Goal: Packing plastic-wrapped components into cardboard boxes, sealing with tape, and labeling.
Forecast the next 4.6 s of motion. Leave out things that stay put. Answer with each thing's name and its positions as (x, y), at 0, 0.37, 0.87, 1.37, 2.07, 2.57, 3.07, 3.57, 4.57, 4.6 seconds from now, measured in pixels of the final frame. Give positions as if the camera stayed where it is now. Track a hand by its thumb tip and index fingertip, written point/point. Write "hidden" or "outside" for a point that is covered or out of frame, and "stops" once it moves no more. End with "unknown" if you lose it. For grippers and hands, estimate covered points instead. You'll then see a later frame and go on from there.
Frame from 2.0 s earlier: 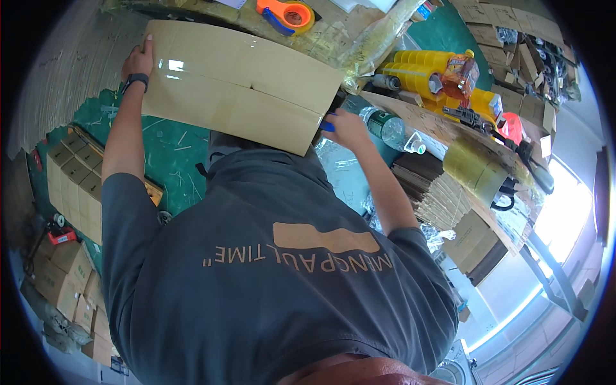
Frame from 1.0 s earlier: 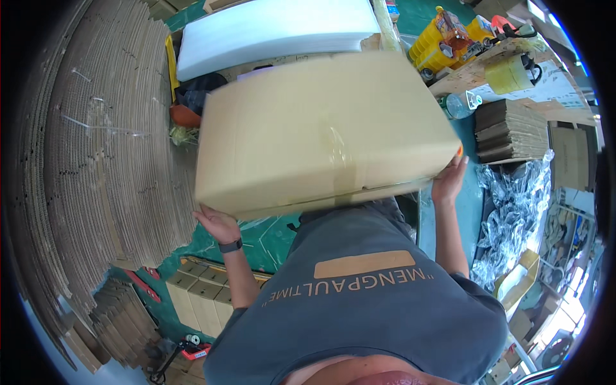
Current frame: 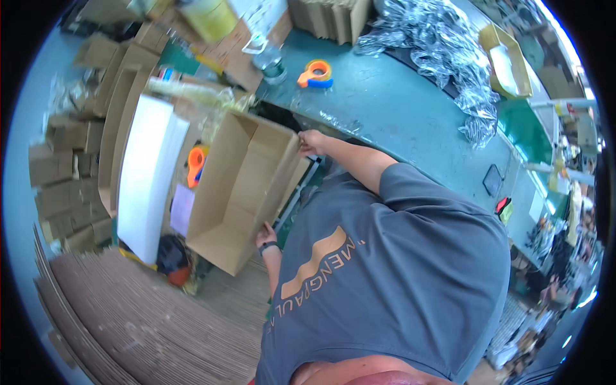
brown cardboard box: (243, 191) (253, 184) stops
white foam sheet: (144, 178) (144, 178) (147, 155) (149, 156) (247, 191) (274, 179) (254, 169) stops
plastic-wrapped black saddle: hidden hidden hidden hidden hidden hidden hidden (482, 113) (407, 107) (409, 105)
plastic-wrapped black saddle: hidden hidden hidden hidden hidden hidden hidden (494, 131) (476, 141) (474, 142)
left hand: (256, 213)/(259, 204) (251, 153)/(254, 151) (161, 156)/(156, 157) (175, 152)/(175, 150) (247, 207)/(226, 205) (257, 202)/(248, 203) (267, 179)/(256, 171) (362, 134)/(356, 116) (402, 125)/(395, 103) (402, 121)/(397, 101)
right hand: (308, 119)/(308, 123) (388, 122)/(388, 127) (418, 159)/(417, 161) (406, 175)/(407, 173) (274, 156)/(268, 127) (298, 137)/(293, 119) (321, 123)/(315, 125) (477, 106)/(481, 117) (488, 142)/(486, 132) (485, 145)/(484, 136)

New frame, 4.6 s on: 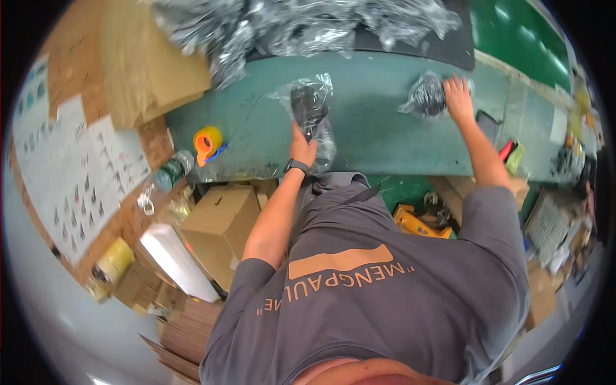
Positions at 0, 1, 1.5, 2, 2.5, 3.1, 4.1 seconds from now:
plastic-wrapped black saddle: (310, 111) (225, 269) (248, 258) (253, 244) hidden hidden hidden
plastic-wrapped black saddle: (428, 95) (208, 276) (244, 261) (249, 245) (249, 251) stops
plastic-wrapped black saddle: hidden hidden hidden hidden hidden (252, 41) (218, 193)
left hand: (310, 139)/(292, 120) (240, 277)/(234, 272) (251, 285)/(248, 291) (253, 278)/(250, 282) (222, 274)/(211, 279) (219, 205)/(207, 194) (224, 205)/(233, 190)
right hand: (447, 90)/(442, 77) (212, 283)/(194, 264) (246, 256)/(246, 254) (260, 245)/(259, 236) (221, 140)/(231, 133) (235, 60)/(252, 55) (248, 65)/(256, 62)

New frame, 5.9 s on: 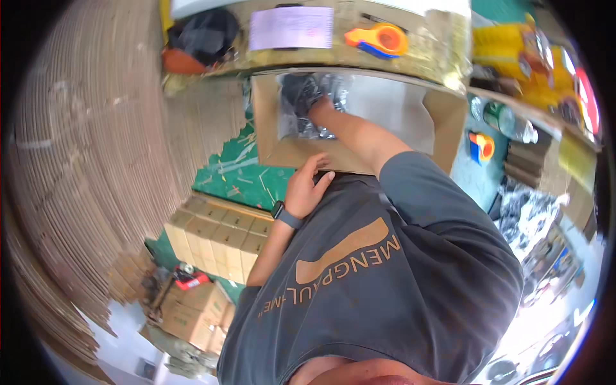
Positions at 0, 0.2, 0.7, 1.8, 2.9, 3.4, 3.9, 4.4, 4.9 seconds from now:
plastic-wrapped black saddle: hidden hidden (511, 184) (473, 207) hidden hidden hidden hidden hidden
plastic-wrapped black saddle: hidden hidden hidden (503, 189) (352, 105) stops
plastic-wrapped black saddle: hidden hidden hidden hidden hidden hidden (505, 180) (474, 182) (500, 185)
plastic-wrapped black saddle: hidden hidden hidden hidden hidden hidden hidden (534, 210) (532, 192)
left hand: (331, 174)/(326, 154) (365, 173)/(365, 152) (464, 205)/(469, 191) (471, 215)/(467, 209) (362, 166)/(348, 133) (394, 174)/(397, 147) (478, 199)/(483, 186) (468, 191)/(466, 189) (491, 206)/(489, 197)
right hand: (320, 121)/(317, 116) (357, 127)/(355, 112) (515, 177)/(504, 179) (505, 188)/(506, 209) (358, 106)/(358, 99) (406, 121)/(397, 105) (492, 178)/(492, 189) (515, 215)/(516, 216) (530, 202)/(533, 203)

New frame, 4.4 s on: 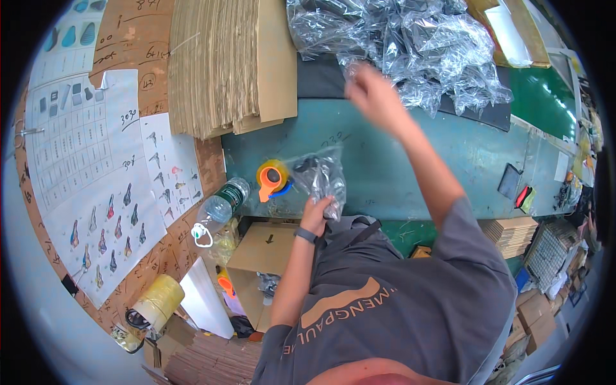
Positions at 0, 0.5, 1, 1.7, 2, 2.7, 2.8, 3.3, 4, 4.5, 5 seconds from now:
plastic-wrapped black saddle: (321, 178) (279, 222) (248, 276) hidden hidden hidden hidden hidden hidden hidden hidden
plastic-wrapped black saddle: (327, 27) (293, 60) (243, 286) (280, 255) (270, 270) stops
plastic-wrapped black saddle: hidden hidden hidden hidden hidden (341, 25) (322, 35) (336, 177) (280, 231) (258, 285) hidden
plastic-wrapped black saddle: hidden hidden hidden hidden hidden hidden hidden (336, 35) (293, 145) (250, 272) (280, 228)
left hand: (329, 195)/(331, 190) (302, 245)/(300, 230) (297, 281)/(274, 264) (299, 317)/(291, 310) (296, 308)/(285, 302) (303, 246)/(295, 230) (306, 229)/(298, 213) (340, 195)/(316, 178) (312, 258)/(301, 232) (281, 289)/(272, 277) (297, 314)/(289, 308)
right hand: (353, 90)/(357, 78) (313, 58)/(315, 34) (274, 300)/(253, 284) (294, 247)/(294, 243) (290, 262)/(286, 262) (358, 33)/(362, 22) (344, 49)/(351, 39) (382, 117)/(379, 98) (323, 183)/(313, 154) (260, 298)/(251, 275) (276, 234)/(277, 228)

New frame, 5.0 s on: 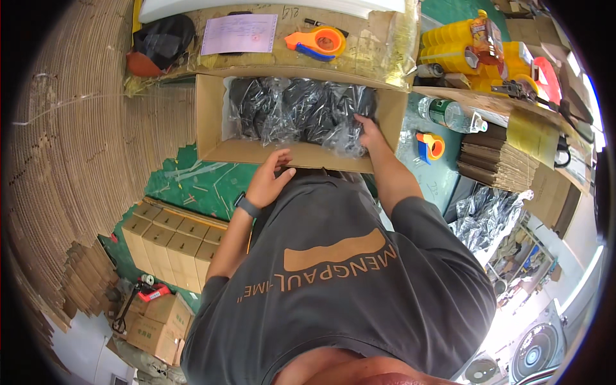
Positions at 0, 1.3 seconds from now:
left hand: (292, 171)/(287, 151) outside
right hand: (349, 113)/(347, 111) (344, 128)/(357, 110)

